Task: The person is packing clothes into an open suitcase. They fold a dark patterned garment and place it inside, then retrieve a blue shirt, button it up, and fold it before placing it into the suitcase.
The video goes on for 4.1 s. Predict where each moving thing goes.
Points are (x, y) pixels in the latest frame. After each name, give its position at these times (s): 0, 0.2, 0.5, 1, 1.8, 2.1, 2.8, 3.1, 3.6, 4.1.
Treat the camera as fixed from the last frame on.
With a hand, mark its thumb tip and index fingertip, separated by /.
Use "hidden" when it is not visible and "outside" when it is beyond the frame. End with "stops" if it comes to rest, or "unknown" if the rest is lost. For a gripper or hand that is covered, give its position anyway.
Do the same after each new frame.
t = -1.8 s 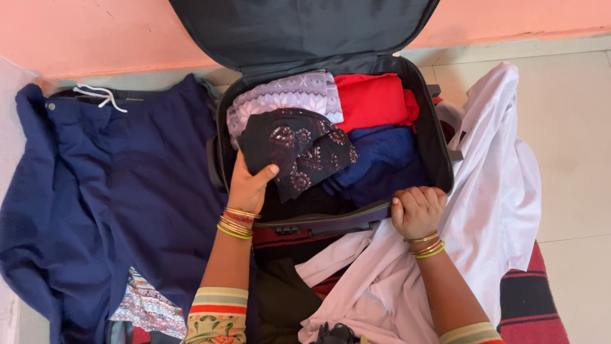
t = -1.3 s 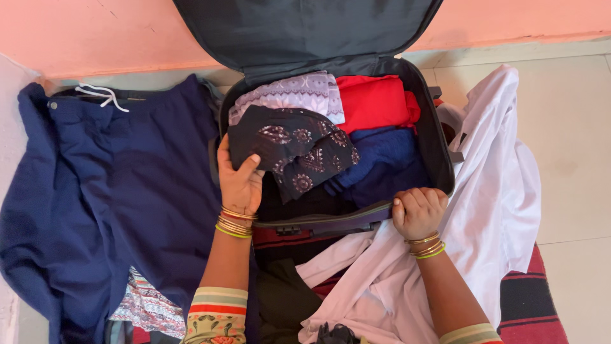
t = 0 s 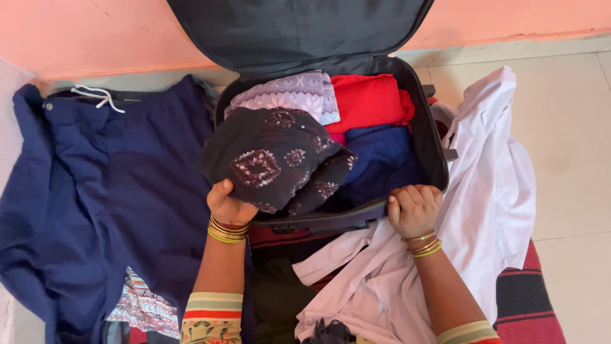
dark patterned garment: (277, 160) (275, 155) (276, 157) (284, 152) (286, 158) (286, 158) (296, 163) (295, 162) (294, 164) (302, 166)
left hand: (230, 180)/(243, 148) (228, 169)/(244, 144) (240, 154)/(217, 135) (289, 174)/(279, 155) (322, 199)/(304, 191) (327, 206)/(313, 181) (341, 218)/(336, 200) (346, 216)/(346, 193) (343, 230)/(361, 225) (336, 234)/(355, 231)
right hand: (391, 194)/(394, 195) (391, 193)/(393, 194) (390, 193)/(392, 194) (391, 193)/(393, 195) (390, 194)/(393, 195) (390, 194)/(392, 195) (396, 194)/(403, 178) (391, 194)/(395, 170) (389, 198)/(401, 170) (396, 209)/(408, 175)

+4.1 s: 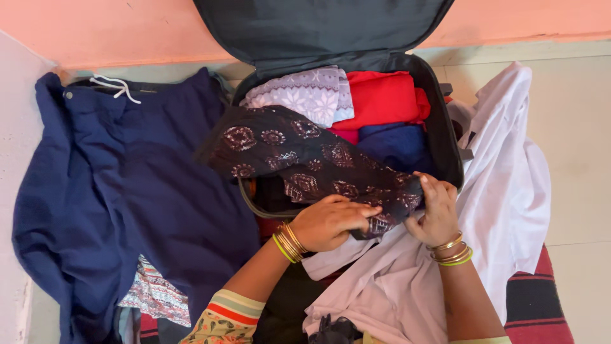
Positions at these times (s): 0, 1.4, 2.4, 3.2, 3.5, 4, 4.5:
dark patterned garment: (315, 162) (337, 177) (349, 183) (333, 187) (329, 175) stops
left hand: (346, 233)/(366, 231) (353, 227)/(360, 211) (354, 224)/(359, 209) (335, 203)/(334, 194) (344, 208)/(342, 198) (391, 250)/(389, 210) (417, 315)/(437, 270)
right hand: (408, 210)/(422, 176) (377, 258)/(379, 240) (395, 310)/(406, 293) (332, 173)/(340, 166) (334, 168)/(336, 160) stops

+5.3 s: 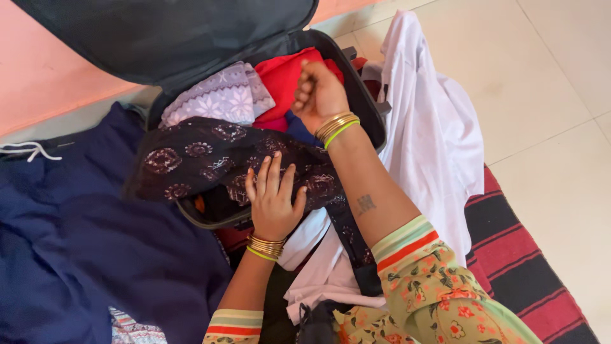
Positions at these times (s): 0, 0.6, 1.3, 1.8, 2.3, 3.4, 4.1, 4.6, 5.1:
dark patterned garment: (296, 164) (296, 164) (296, 164) (296, 164) (296, 164) (256, 181) (313, 185) (304, 186) (288, 204)
left hand: (303, 188)/(291, 165) (306, 189)/(294, 165) (335, 217)/(343, 217) (336, 223)/(341, 219) (341, 226)/(358, 217) (271, 182)/(247, 164) (212, 152)/(207, 161) (224, 160)/(220, 156) (269, 177)/(254, 173)
right hand: (304, 66)/(307, 80) (325, 70)/(326, 91) (241, 135)/(255, 141) (233, 175)/(243, 173) (294, 183)/(293, 166) (316, 180)/(311, 155) (415, 170)/(401, 168) (340, 193)/(336, 194) (324, 240)/(320, 240)

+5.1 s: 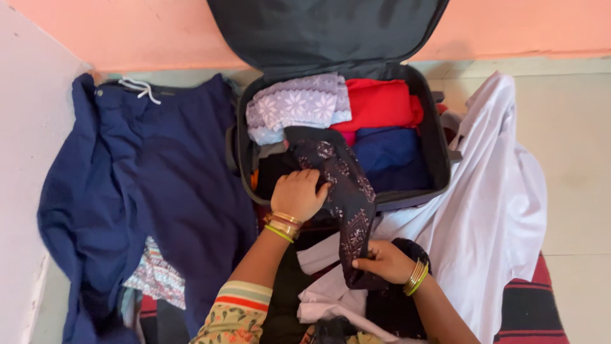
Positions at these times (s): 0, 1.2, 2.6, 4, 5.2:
dark patterned garment: (355, 215) (351, 240) (338, 213) (361, 224) (358, 226)
left hand: (328, 185)/(315, 177) (357, 212)/(350, 173) (305, 203)/(308, 154) (289, 171)/(340, 177) (296, 163)/(342, 175)
right hand: (355, 264)/(350, 262) (468, 218)/(432, 182) (457, 184)/(405, 159) (468, 174)/(411, 158) (456, 175)/(413, 165)

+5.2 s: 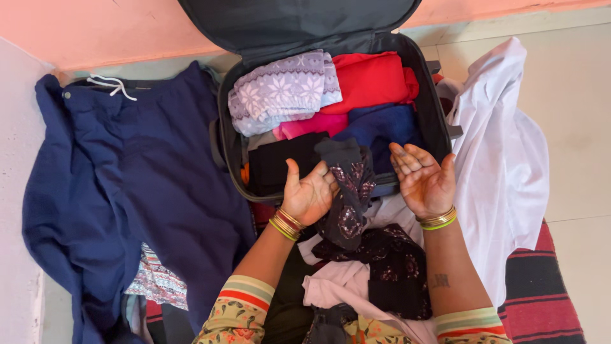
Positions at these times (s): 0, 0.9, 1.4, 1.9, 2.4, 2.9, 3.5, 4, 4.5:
left hand: (287, 157)/(336, 165) (299, 157)/(331, 160) (334, 176)/(334, 157) (330, 177)/(332, 156) (314, 165)/(323, 156) (313, 165)/(319, 163) (309, 163)/(323, 158) (303, 160)/(324, 156) (281, 160)/(338, 151)
right hand: (454, 154)/(409, 147) (437, 155)/(411, 152) (403, 185)/(391, 178) (302, 297)/(303, 236) (308, 270)/(308, 224) (314, 257)/(322, 208) (305, 276)/(303, 232) (343, 237)/(348, 236) (362, 203)/(369, 174)

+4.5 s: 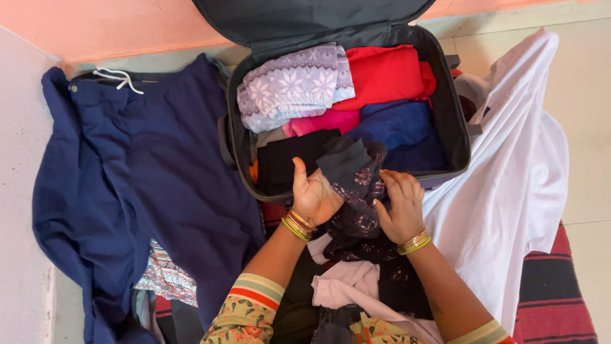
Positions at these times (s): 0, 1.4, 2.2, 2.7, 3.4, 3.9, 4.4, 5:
dark patterned garment: (358, 218) (362, 217) (385, 219) (387, 223) (395, 223) (397, 219) (396, 222) (416, 220)
left hand: (292, 156)/(350, 148) (295, 159)/(346, 147) (314, 168)/(343, 144) (311, 163)/(357, 154) (321, 168)/(360, 158) (359, 192)/(347, 154) (341, 180)/(337, 156) (367, 240)/(365, 191)
right hand: (374, 202)/(382, 173) (375, 197)/(383, 172) (439, 193)/(433, 185) (415, 194)/(414, 185) (446, 180)/(454, 173) (466, 173)/(490, 161) (438, 202)/(451, 181) (481, 177)/(485, 168)

